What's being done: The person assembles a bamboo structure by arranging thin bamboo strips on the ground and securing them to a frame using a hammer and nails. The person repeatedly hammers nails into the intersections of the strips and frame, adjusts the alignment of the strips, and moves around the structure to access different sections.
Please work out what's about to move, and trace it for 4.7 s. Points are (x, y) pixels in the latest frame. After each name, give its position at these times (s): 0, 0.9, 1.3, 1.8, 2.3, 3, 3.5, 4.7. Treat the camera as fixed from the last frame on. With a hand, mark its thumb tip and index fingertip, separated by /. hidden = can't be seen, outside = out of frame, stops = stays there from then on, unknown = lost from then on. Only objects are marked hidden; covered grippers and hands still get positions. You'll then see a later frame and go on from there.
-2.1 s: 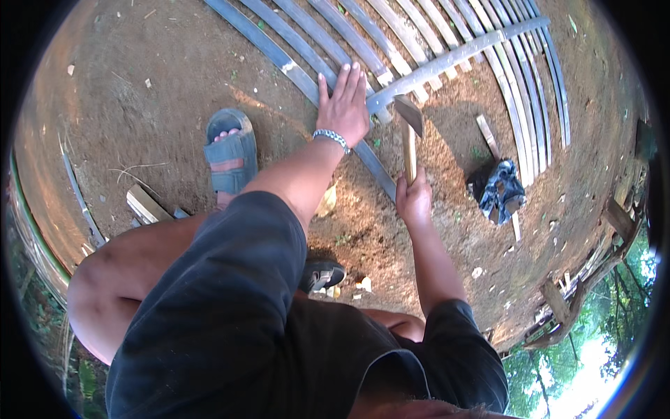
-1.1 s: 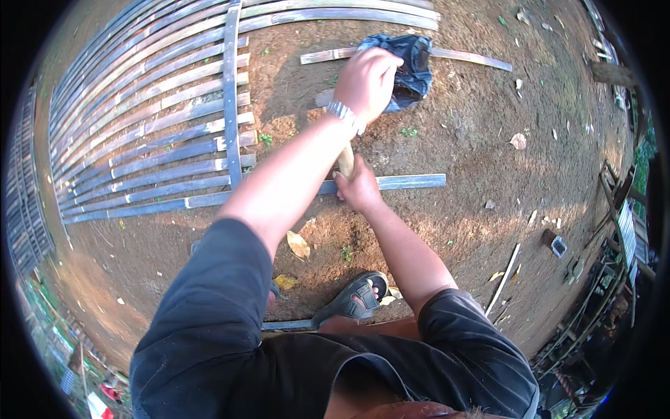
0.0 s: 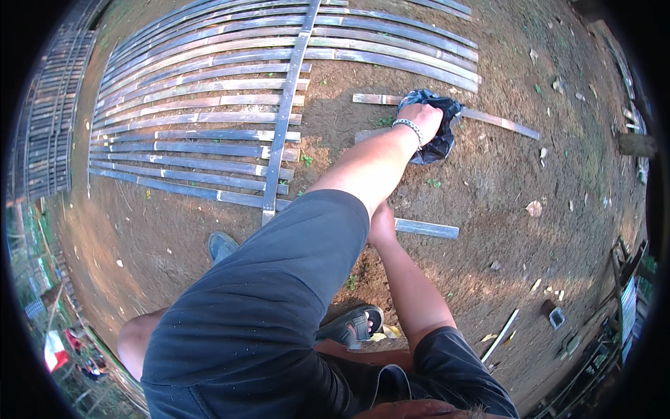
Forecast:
wooden-handled hatchet: (366, 138) (380, 161) (386, 162) (386, 162) (387, 165) (342, 188) (305, 198) (308, 202)
left hand: (432, 120)/(430, 121) (282, 217)/(266, 208) (274, 186)/(271, 184) (267, 184)/(267, 180) (276, 187)/(275, 183) (281, 190)/(279, 184) stops
right hand: (360, 207)/(373, 199) (367, 201)/(377, 193) (371, 198)/(381, 192) (373, 200)/(382, 193) (371, 202)/(382, 199) (338, 228)/(347, 222) (325, 230)/(321, 209) (327, 232)/(324, 212)

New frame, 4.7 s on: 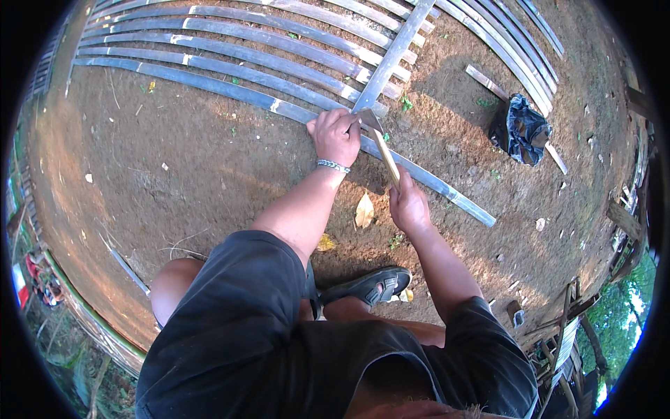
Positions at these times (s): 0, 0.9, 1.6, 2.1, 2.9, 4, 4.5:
wooden-handled hatchet: (382, 147) (403, 134) (389, 149) (396, 147) (399, 143) (398, 137) (385, 145)
left hand: (355, 121)/(357, 119) (339, 118)/(323, 93) stops

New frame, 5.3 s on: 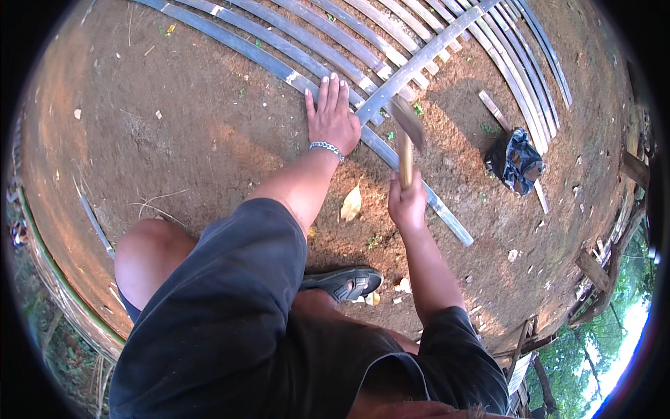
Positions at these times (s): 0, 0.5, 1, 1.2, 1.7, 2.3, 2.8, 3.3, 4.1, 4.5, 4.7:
wooden-handled hatchet: (406, 144) (390, 143) (446, 209) (455, 256) (458, 287) (466, 265) (443, 194) (459, 198) (449, 199) (455, 214) (461, 228)
slatted bamboo panel: (330, 26) (330, 26) (330, 26) (330, 26) (330, 26) (330, 26) outside outside outside stops
left hand: (350, 112)/(341, 82) (349, 110)/(341, 80) (343, 109)/(344, 83) (341, 105)/(352, 86) (355, 98)/(355, 82) (340, 110)/(332, 116) (333, 102)/(330, 109) (336, 92)/(342, 104) (339, 111)/(320, 103) (364, 154)/(364, 109) (371, 156)/(370, 108)
right hand: (393, 179)/(401, 169) (392, 178)/(398, 169) (444, 240)/(449, 233) (451, 288)/(456, 283) (448, 317)/(454, 312) (450, 288)/(456, 286) (434, 220)/(442, 210) (447, 232)/(453, 225) (439, 227)/(445, 216) (438, 243)/(446, 228) (440, 252)/(450, 238)

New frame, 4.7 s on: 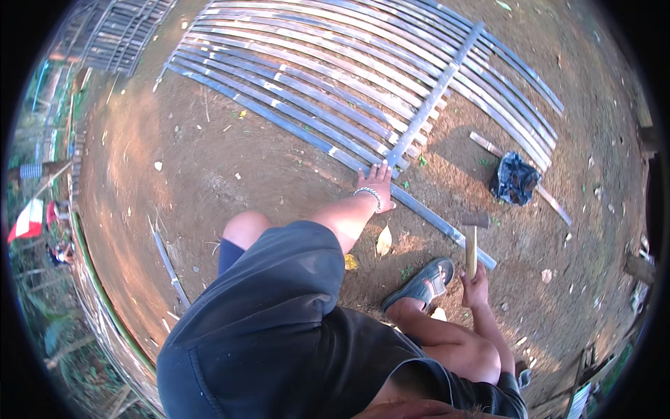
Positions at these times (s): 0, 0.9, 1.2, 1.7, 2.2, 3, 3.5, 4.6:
wooden-handled hatchet: (472, 244) (495, 291) (484, 299) (475, 301) (471, 305) stops
left hand: (393, 201)/(388, 166) (314, 199)/(311, 195) (294, 204)/(286, 190) (300, 199)/(290, 187) (277, 215)/(275, 200) (269, 216)/(269, 206) (267, 214)/(267, 208) (262, 214)/(262, 208)
right hand: (462, 273)/(472, 261) (456, 293)/(469, 288) (436, 301)/(448, 294) (448, 301)/(462, 296) (437, 291)/(443, 287) (419, 295)/(440, 281) stops

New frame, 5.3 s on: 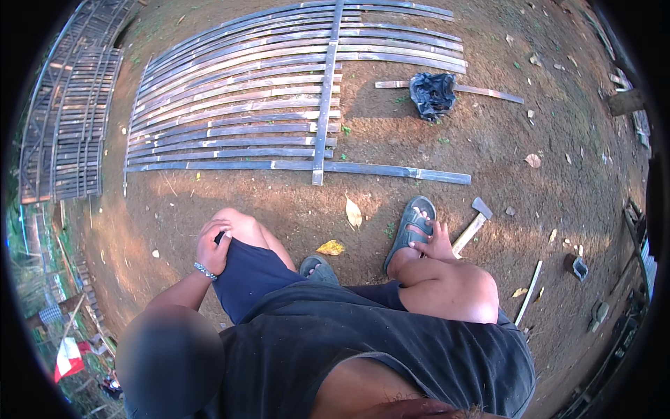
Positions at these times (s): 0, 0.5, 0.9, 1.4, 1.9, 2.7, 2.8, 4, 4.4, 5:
left hand: (228, 233)/(229, 229) (226, 233)/(229, 230) (227, 239)/(229, 234) (256, 265)/(252, 252) (227, 338)/(241, 329) (387, 351)/(402, 338) (380, 349)/(394, 338) (158, 280)/(169, 260) (142, 309)/(152, 290) (130, 293)/(145, 280)
right hand: (413, 247)/(428, 224) (412, 246)/(429, 225) (415, 246)/(427, 223) (394, 267)/(396, 254) (487, 93)/(484, 97) (133, 112)/(148, 120) (111, 131)/(126, 133) (94, 278)/(100, 279) (131, 347)/(139, 347) (235, 327)/(241, 327)

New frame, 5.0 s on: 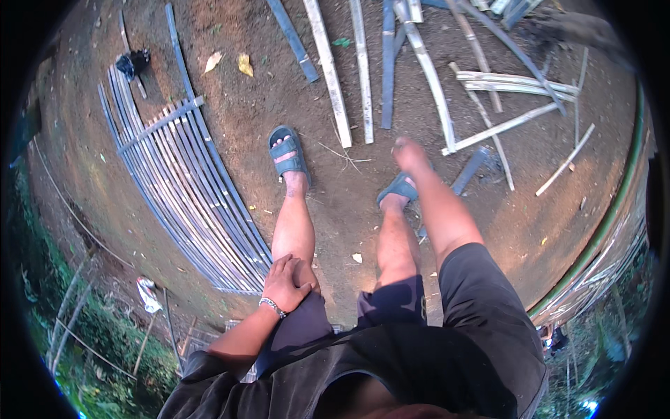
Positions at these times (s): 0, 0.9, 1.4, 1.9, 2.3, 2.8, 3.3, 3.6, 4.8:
long gray bamboo strip: (388, 52) (393, 61) (396, 76) (387, 65) (381, 57) (384, 54) (356, 143) (338, 155) (257, 320)
long bamboo strip with pale underside: (421, 52) (421, 52) (421, 52) (432, 54) (409, 56) (454, 55) (481, 92) (448, 125) (233, 228)
left hand: (311, 285)/(295, 260) (370, 134)/(360, 124) (371, 114)/(356, 104) (379, 135)/(378, 138) (377, 140)/(379, 146) (361, 176)/(375, 186) (353, 247)/(365, 246) (351, 252)/(361, 248) (296, 306)/(305, 305)
right hand: (394, 150)/(399, 144) (384, 117)/(398, 118) (391, 117)/(390, 118) (441, 126)/(458, 116) (414, 148)/(420, 138) (449, 155)/(460, 145) (458, 183)/(471, 174) (452, 196)/(451, 200) (353, 259)/(369, 254)

